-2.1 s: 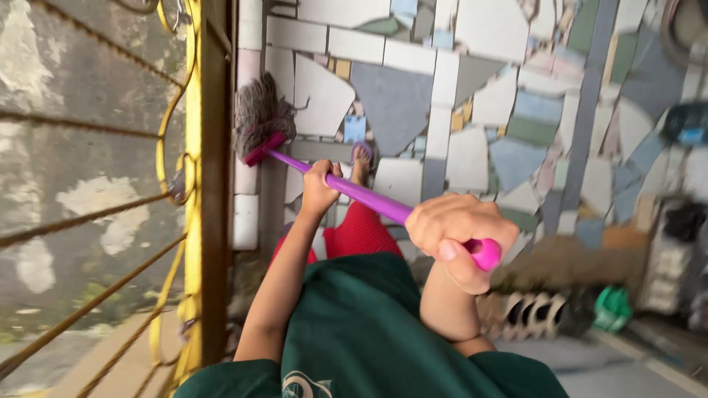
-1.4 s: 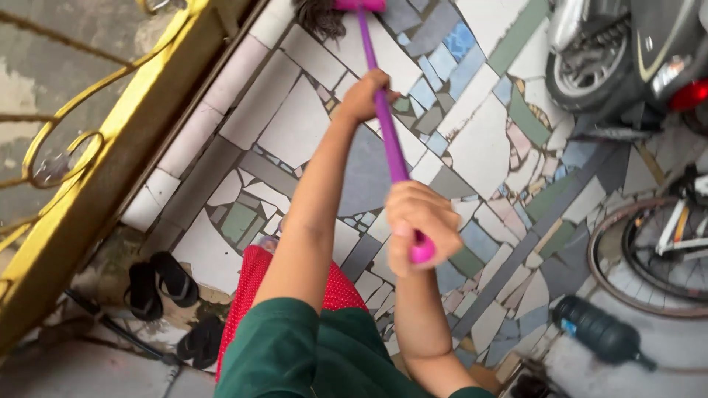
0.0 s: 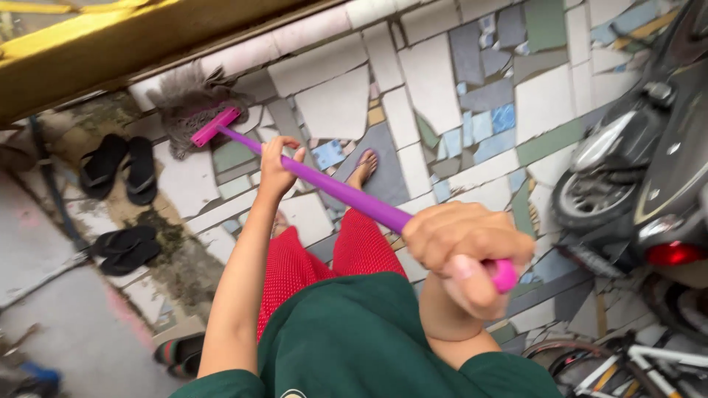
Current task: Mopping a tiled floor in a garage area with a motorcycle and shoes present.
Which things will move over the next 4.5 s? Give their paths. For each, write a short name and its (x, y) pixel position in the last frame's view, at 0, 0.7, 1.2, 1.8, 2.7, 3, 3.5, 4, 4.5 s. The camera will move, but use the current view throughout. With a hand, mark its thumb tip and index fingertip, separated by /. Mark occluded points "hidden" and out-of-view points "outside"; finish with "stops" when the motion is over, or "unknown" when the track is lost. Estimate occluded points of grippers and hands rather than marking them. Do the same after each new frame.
purple-handled string mop: (301, 170) (499, 25) (306, 108) (407, 59) (285, 113) (383, 69) outside (537, 14) (487, 38)
left hand: (303, 151)/(297, 146) (477, 39)/(469, 54) (285, 115)/(292, 126) (393, 76)/(388, 90) (268, 129)/(266, 142) (341, 97)/(335, 109) (544, 16)/(542, 22) (462, 59)/(459, 64) (428, 81)/(431, 84)
right hand: (447, 261)/(459, 276) outside (381, 43)/(410, 61) outside/(657, 32) (402, 65)/(436, 103) outside/(631, 16) outside outside outside

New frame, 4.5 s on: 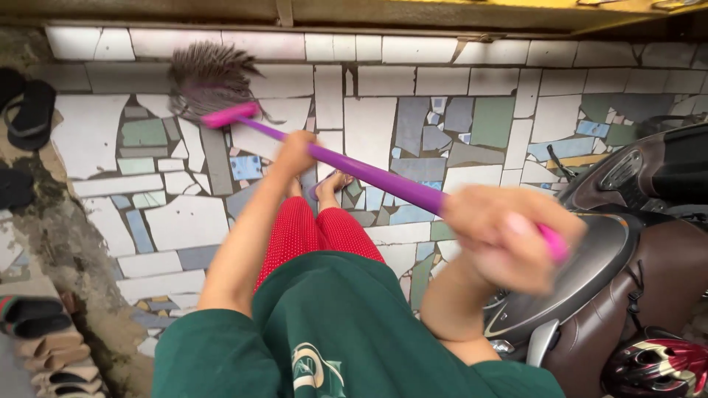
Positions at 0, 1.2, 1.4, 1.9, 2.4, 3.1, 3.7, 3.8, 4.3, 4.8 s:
purple-handled string mop: (323, 155) (289, 133) (271, 140) (465, 104) (473, 101) (385, 111) (612, 122) (631, 118) (497, 139) (410, 124)
left hand: (318, 151)/(317, 156) (290, 137)/(281, 123) (269, 144)/(267, 135) (437, 114)/(429, 110) (436, 101)/(428, 108) (355, 122)/(346, 117) (556, 122)/(537, 123) (565, 114)/(553, 119) (435, 130)/(431, 126) (361, 119)/(354, 109)
right hand: (502, 227)/(531, 221) (400, 226)/(403, 231) (351, 221)/(354, 240) (705, 173)/(671, 191) outside/(680, 167) (532, 170)/(525, 192) outside outside outside/(688, 224) (554, 186)/(538, 194)

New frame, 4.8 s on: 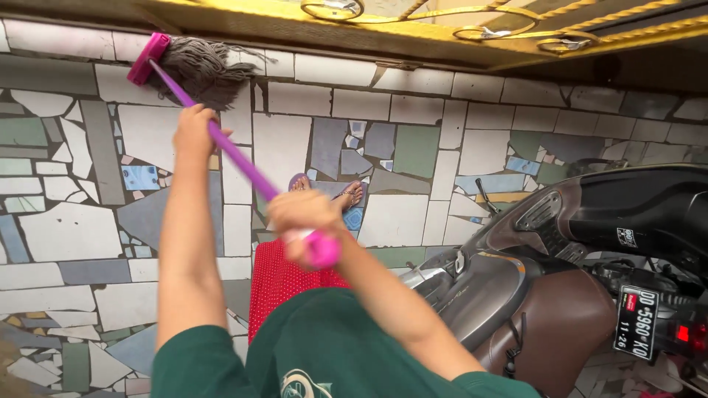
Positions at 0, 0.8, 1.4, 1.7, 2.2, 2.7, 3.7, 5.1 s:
purple-handled string mop: (225, 144) (421, 156) (289, 170) (370, 180) (578, 217) (564, 225) (310, 219) (345, 267)
left hand: (227, 134)/(218, 122) (430, 144)/(427, 135) (279, 173)/(281, 150) (350, 167)/(348, 156) (533, 204)/(550, 204) (518, 210)/(515, 212) (302, 193)/(285, 194) (335, 251)/(330, 256)
right hand: (282, 235)/(279, 243) (549, 293)/(537, 300) (371, 249)/(377, 250) (502, 263)/(507, 274) outside outside (415, 281)/(414, 293) outside

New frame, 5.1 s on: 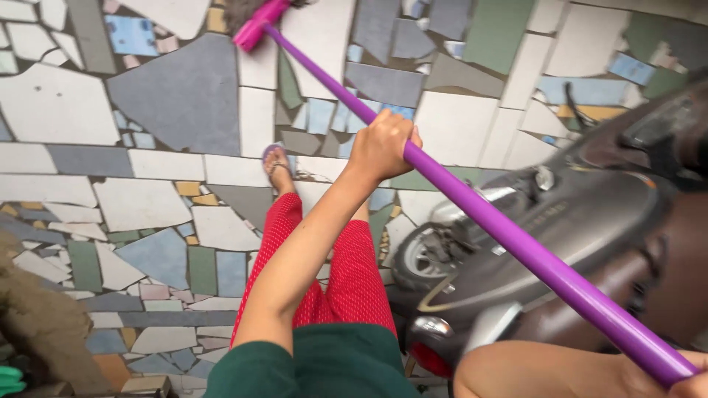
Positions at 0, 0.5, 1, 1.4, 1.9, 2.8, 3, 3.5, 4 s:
purple-handled string mop: (420, 161) (202, 92) (138, 129) (198, 208) (142, 283) outside outside outside outside
left hand: (410, 134)/(402, 143) (201, 63)/(201, 74) (163, 81)/(151, 89) (207, 151)/(190, 155) (186, 211)/(161, 210) (206, 379)/(188, 378) (222, 384)/(217, 388) (195, 392)/(194, 397) (171, 344)/(166, 345)
right hand: (683, 374)/(651, 378) (359, 247)/(368, 261) (206, 228)/(208, 236) (225, 304)/(226, 307) outside outside outside outside outside

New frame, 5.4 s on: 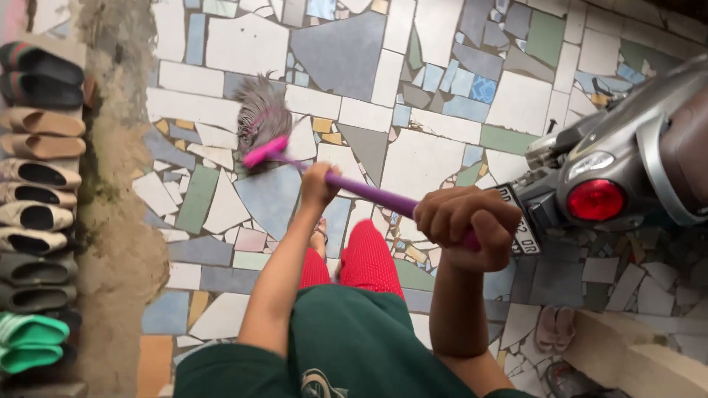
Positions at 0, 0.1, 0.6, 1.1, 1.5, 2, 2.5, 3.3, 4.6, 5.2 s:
purple-handled string mop: (341, 182) (320, 196) (317, 131) (419, 51) (365, 58) (322, 78) (381, 101) (299, 12) (227, 19) (193, 8)
left hand: (335, 169)/(330, 177) (316, 187)/(313, 194) (318, 141)/(315, 148) (415, 81)/(411, 77) (357, 85)/(355, 95) (336, 111)/(326, 120) (395, 129)/(379, 140) (321, 35)/(306, 30) (264, 40)/(259, 50) (238, 22)/(226, 28)
right hand: (463, 219)/(454, 244) (432, 209)/(425, 238) (418, 82)/(433, 118) (524, 15)/(500, 62) outside/(476, 45) outside/(402, 58) (476, 66)/(455, 104) (302, 40)/(300, 61) (181, 16)/(197, 57) (150, 44)/(159, 58)

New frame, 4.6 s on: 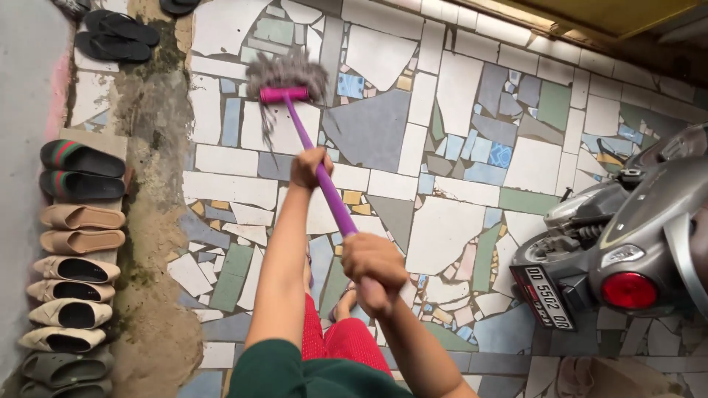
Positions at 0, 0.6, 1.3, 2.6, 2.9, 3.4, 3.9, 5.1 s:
purple-handled string mop: (324, 178) (285, 158) (374, 390) (392, 182) (410, 284) (423, 382) (422, 214) (422, 326)
left hand: (329, 156)/(324, 165) (305, 141)/(293, 147) (375, 323)/(362, 332) (396, 171)/(385, 168) (409, 259)/(395, 257) (413, 323)/(398, 328) (410, 195)/(404, 193) (406, 292)/(398, 295)
right hand: (366, 283)/(356, 288) (284, 244)/(286, 249) outside (409, 247)/(397, 258) outside outside (452, 317)/(438, 316) outside

